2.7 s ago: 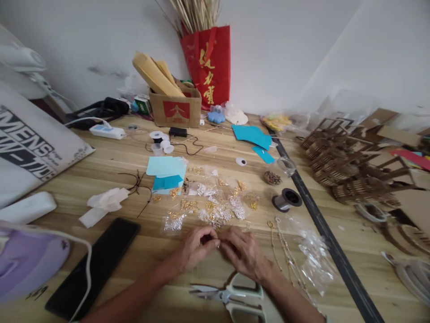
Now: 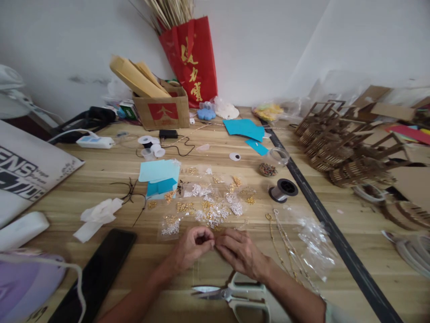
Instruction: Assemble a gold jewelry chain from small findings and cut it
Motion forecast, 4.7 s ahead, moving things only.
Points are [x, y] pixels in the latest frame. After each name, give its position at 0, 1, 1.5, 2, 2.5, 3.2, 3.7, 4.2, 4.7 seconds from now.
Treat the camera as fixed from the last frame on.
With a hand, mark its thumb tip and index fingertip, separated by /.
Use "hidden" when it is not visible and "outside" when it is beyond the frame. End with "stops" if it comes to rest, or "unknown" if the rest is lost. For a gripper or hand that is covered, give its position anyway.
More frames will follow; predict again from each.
right hand: [219, 248]/[215, 250] [219, 248]/[216, 252] [218, 248]/[217, 254] [220, 244]/[219, 250] [223, 240]/[220, 241] [218, 243]/[218, 246] [218, 244]/[220, 246] [216, 244]/[219, 246] [219, 236]/[216, 238]

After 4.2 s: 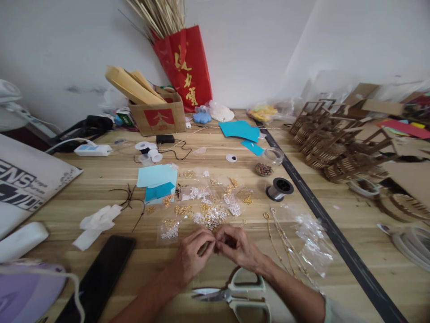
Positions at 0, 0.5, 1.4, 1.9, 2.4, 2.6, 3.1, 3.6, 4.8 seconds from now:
right hand: [214, 245]/[217, 248] [217, 238]/[214, 240] [217, 240]/[216, 246] [218, 240]/[217, 243] [218, 242]/[218, 245] [218, 242]/[218, 248] [219, 243]/[218, 246] [219, 241]/[219, 244] [220, 233]/[216, 238]

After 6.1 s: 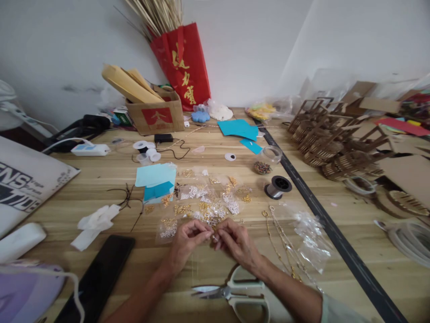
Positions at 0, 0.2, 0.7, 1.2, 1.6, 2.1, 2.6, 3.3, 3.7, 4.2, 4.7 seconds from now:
left hand: [212, 234]/[206, 237] [213, 235]/[207, 237] [214, 238]/[212, 239] [212, 238]/[213, 240] [212, 241]/[213, 242] [212, 239]/[213, 246] [215, 241]/[217, 245] [212, 238]/[216, 246] [213, 240]/[217, 248] [214, 240]/[214, 249] [212, 238]/[214, 244]
right hand: [219, 230]/[217, 237] [217, 234]/[215, 240] [219, 245]/[211, 240] [218, 244]/[213, 246] [219, 242]/[215, 248] [217, 241]/[213, 245] [217, 235]/[216, 242] [215, 235]/[216, 242] [214, 236]/[217, 242] [214, 239]/[217, 248] [214, 241]/[216, 251]

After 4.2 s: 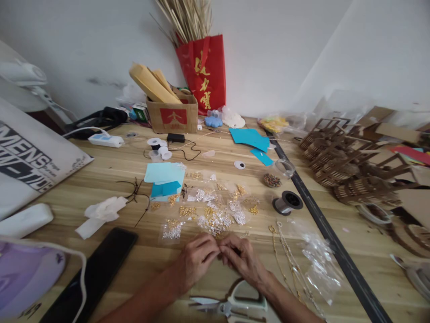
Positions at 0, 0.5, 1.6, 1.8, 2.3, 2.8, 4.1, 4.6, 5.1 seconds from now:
left hand: [219, 249]/[218, 259] [217, 246]/[218, 253] stops

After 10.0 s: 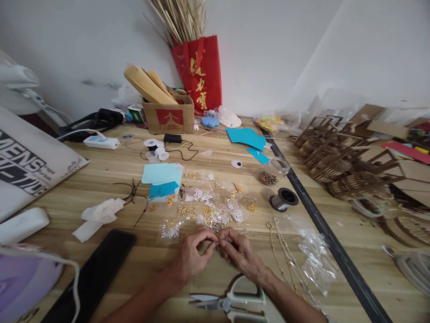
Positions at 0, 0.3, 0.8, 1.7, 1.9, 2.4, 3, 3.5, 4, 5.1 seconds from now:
left hand: [212, 242]/[218, 246] [216, 242]/[217, 248] [214, 238]/[214, 247] [210, 235]/[216, 232] [213, 247]/[221, 241] [218, 248]/[218, 249] [217, 239]/[216, 251] [217, 238]/[215, 251] [215, 241]/[215, 251] [213, 239]/[214, 248]
right hand: [221, 241]/[221, 248] [220, 241]/[221, 248] [223, 241]/[220, 241] [223, 240]/[222, 244] [222, 240]/[222, 245] [221, 241]/[222, 246] [221, 241]/[220, 248] [224, 240]/[226, 248] [225, 241]/[227, 249] [228, 230]/[224, 229]

